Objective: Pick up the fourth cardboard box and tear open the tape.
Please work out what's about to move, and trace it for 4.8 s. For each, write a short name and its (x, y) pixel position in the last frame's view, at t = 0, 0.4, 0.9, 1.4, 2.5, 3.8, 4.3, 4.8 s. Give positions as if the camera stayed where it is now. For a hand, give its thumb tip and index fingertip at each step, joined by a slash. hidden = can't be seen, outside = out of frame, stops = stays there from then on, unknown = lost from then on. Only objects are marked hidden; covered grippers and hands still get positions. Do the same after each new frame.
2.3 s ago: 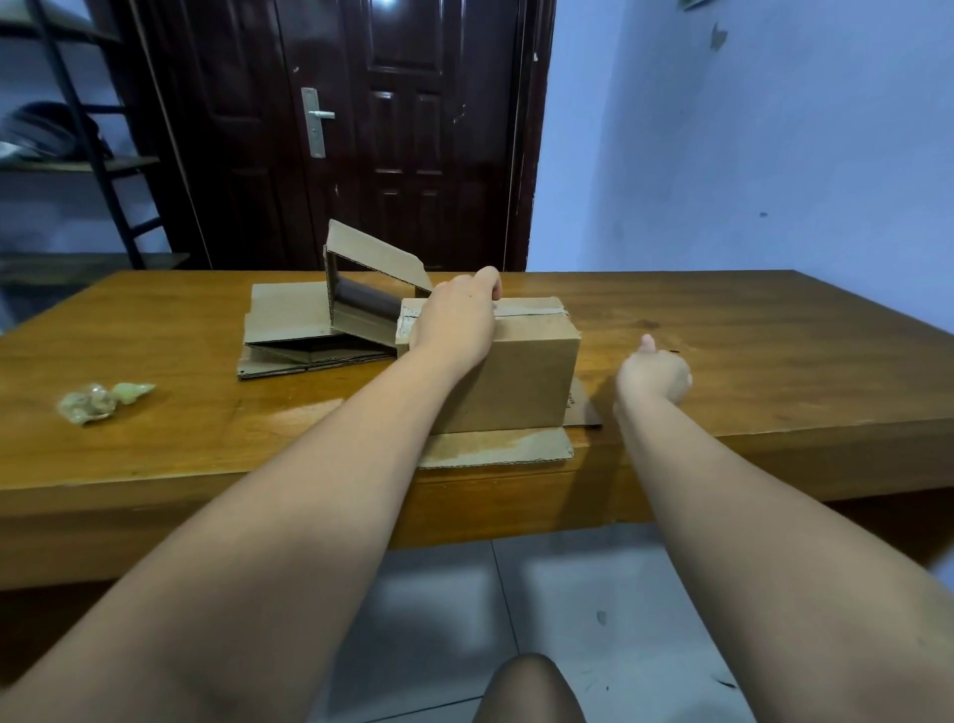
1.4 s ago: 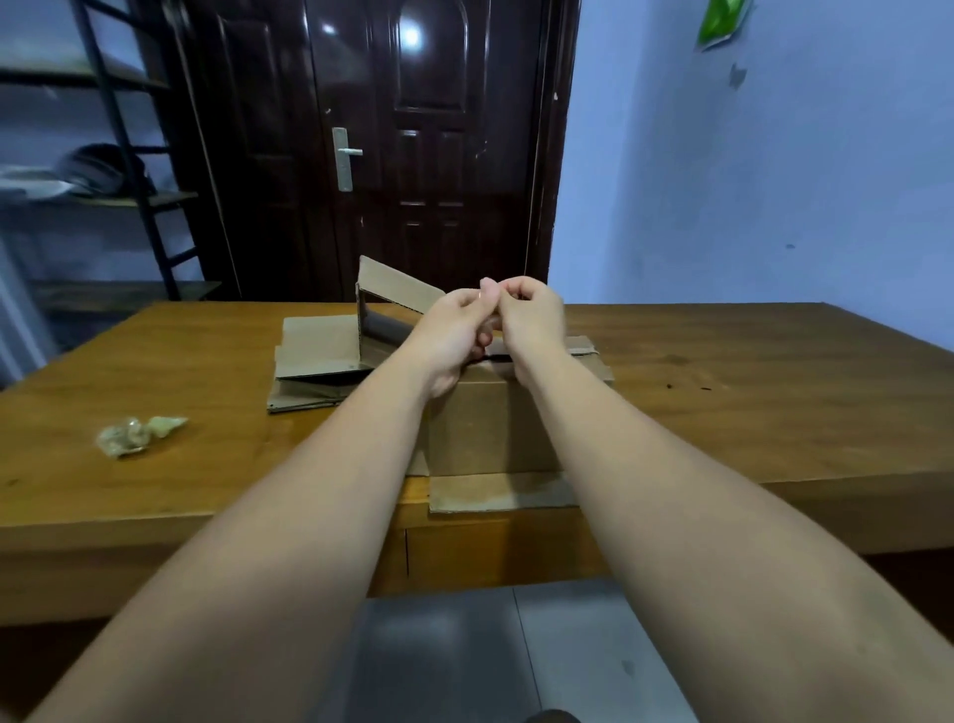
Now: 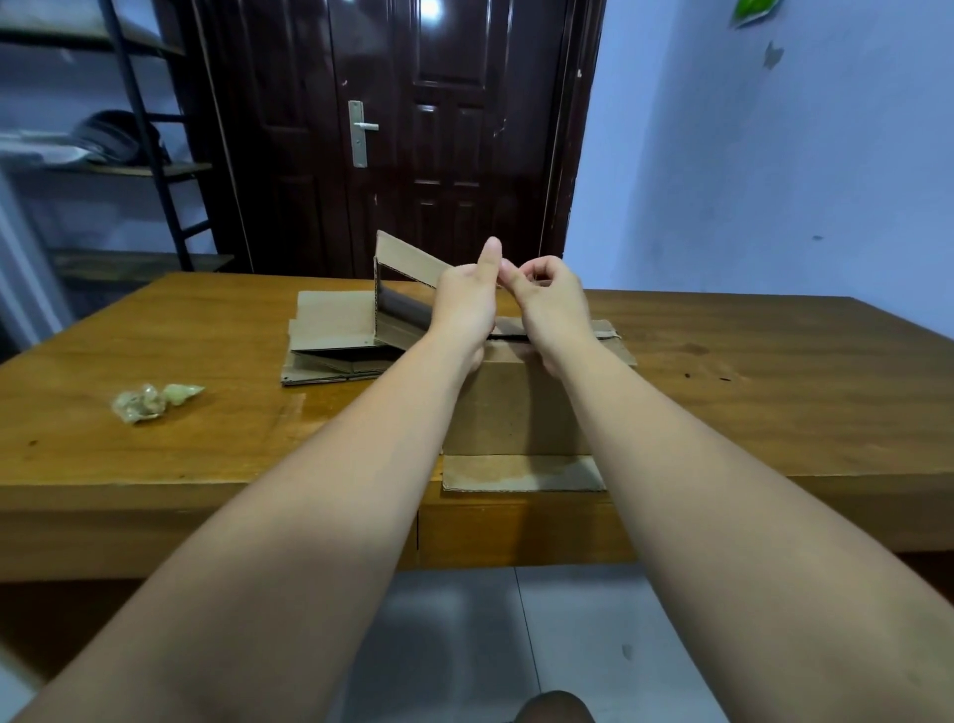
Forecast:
brown cardboard box: (522, 405) (522, 405) (522, 405) (522, 405) (448, 429) (426, 431) stops
crumpled tape ball: (151, 401) (151, 401) (151, 401) (151, 401) (151, 401) hidden (204, 380) (168, 384)
left hand: (489, 243)/(515, 279) (469, 293)/(474, 268) (477, 307)/(475, 259) (455, 250)/(489, 265) (209, 331)/(207, 328) (218, 358)/(203, 379) (227, 370)/(196, 363) (171, 361)/(139, 318)
right hand: (504, 252)/(512, 278) (554, 245)/(524, 281) (538, 240)/(511, 286) (530, 244)/(508, 291) (391, 316)/(418, 313) (371, 314)/(400, 312) stops

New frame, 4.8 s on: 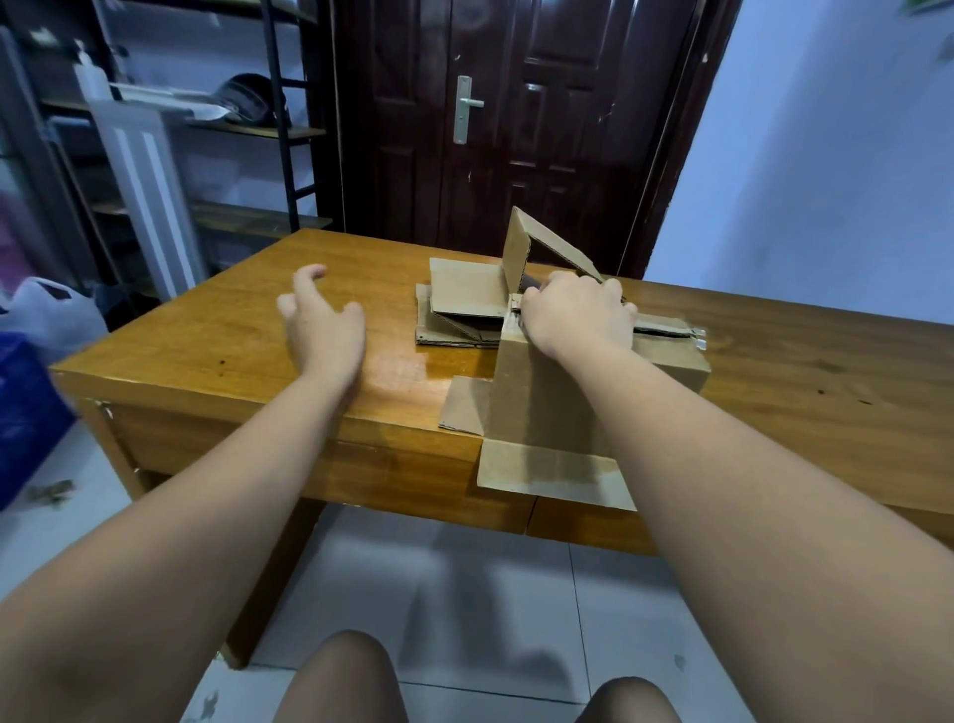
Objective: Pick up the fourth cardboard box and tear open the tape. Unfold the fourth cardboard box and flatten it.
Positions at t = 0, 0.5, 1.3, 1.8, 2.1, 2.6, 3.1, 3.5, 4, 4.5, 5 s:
brown cardboard box: (566, 402) (575, 399) (603, 399) (602, 394) (604, 390) (599, 377) (625, 355) (627, 302) (651, 206) (540, 280) (520, 304)
crumpled tape ball: (338, 326) (315, 323) stops
left hand: (345, 306)/(324, 264) (557, 309)/(515, 300) (562, 255)/(571, 339) (573, 330)/(590, 354) (556, 308)/(548, 279) (560, 361)/(535, 315) (539, 306)/(552, 312) (546, 312)/(537, 298) (566, 200)/(552, 164) (476, 274)/(468, 257) (463, 312)/(434, 281)
right hand: (540, 285)/(552, 291) (585, 248)/(576, 258) (718, 289)/(706, 317) (617, 347)/(622, 353) (675, 307)/(655, 309) (754, 291)/(752, 274) (733, 358)/(726, 365) (744, 358)/(728, 372) (742, 289)/(765, 274) (619, 313)/(616, 309) (584, 331)/(599, 330)

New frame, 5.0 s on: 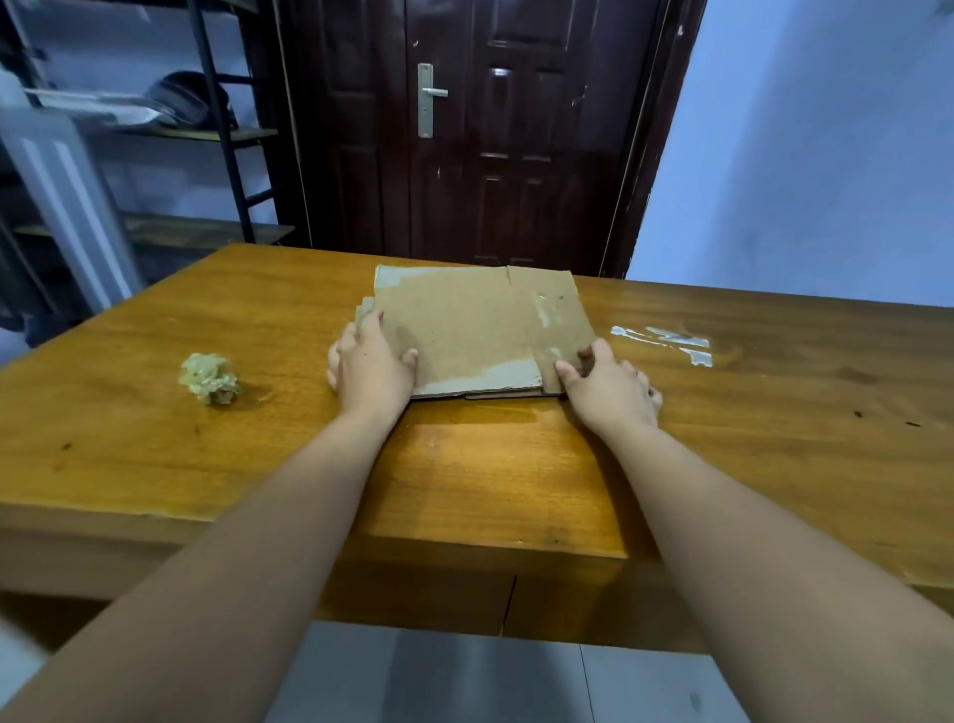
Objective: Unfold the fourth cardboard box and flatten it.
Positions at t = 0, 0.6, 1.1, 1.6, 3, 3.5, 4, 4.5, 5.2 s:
brown cardboard box: (480, 329) (458, 321) (472, 327) (506, 294) (553, 343) (554, 355) (559, 361) (630, 359) (563, 426)
stack of flattened cardboard boxes: (470, 394) (458, 386) (472, 391) (515, 165) (571, 181) (577, 197) (581, 210) (639, 267) (561, 330)
left hand: (408, 344)/(370, 306) (382, 321)/(354, 312) (405, 353)/(411, 331) (422, 350)/(423, 303) (347, 117)/(322, 99) (663, 265)/(637, 157) (596, 294)/(609, 182) (545, 208)/(570, 266) (553, 338)/(514, 360)
right hand: (562, 359)/(581, 353) (545, 335)/(584, 319) (548, 320)/(593, 345) (575, 322)/(582, 333) (666, 333)/(661, 317) (671, 339)/(658, 310) (670, 337)/(667, 301) (671, 313)/(655, 291) (622, 337)/(644, 340)

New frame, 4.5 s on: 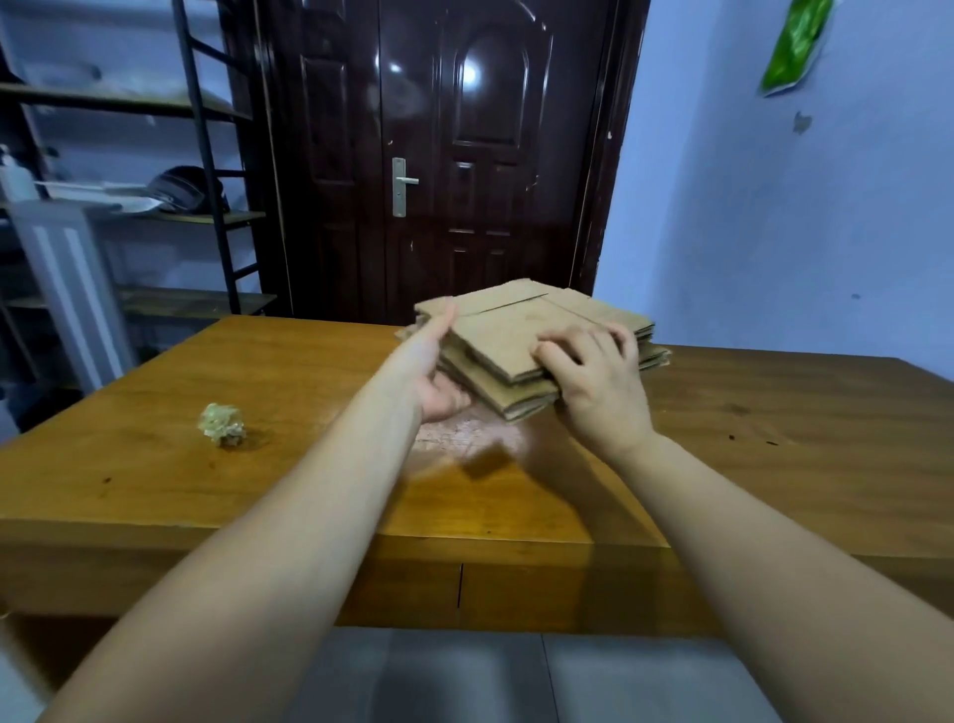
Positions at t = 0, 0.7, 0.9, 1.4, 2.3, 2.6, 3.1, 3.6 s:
brown cardboard box: (529, 395) (496, 449) (506, 471) (530, 489) (511, 450) stops
stack of flattened cardboard boxes: (529, 334) (492, 378) (511, 397) (519, 427) (504, 397) stops
left hand: (466, 299)/(488, 334) (483, 384)/(459, 402) (432, 401)/(352, 415) (510, 449)/(455, 407) (501, 431)/(464, 385) (486, 426)/(460, 382) (497, 425)/(461, 390) (480, 407)/(452, 384)
right hand: (555, 363)/(541, 349) (532, 381)/(554, 384) (563, 397)/(581, 388) (583, 401)/(592, 403) (538, 402)/(554, 403) (539, 405)/(564, 397) stops

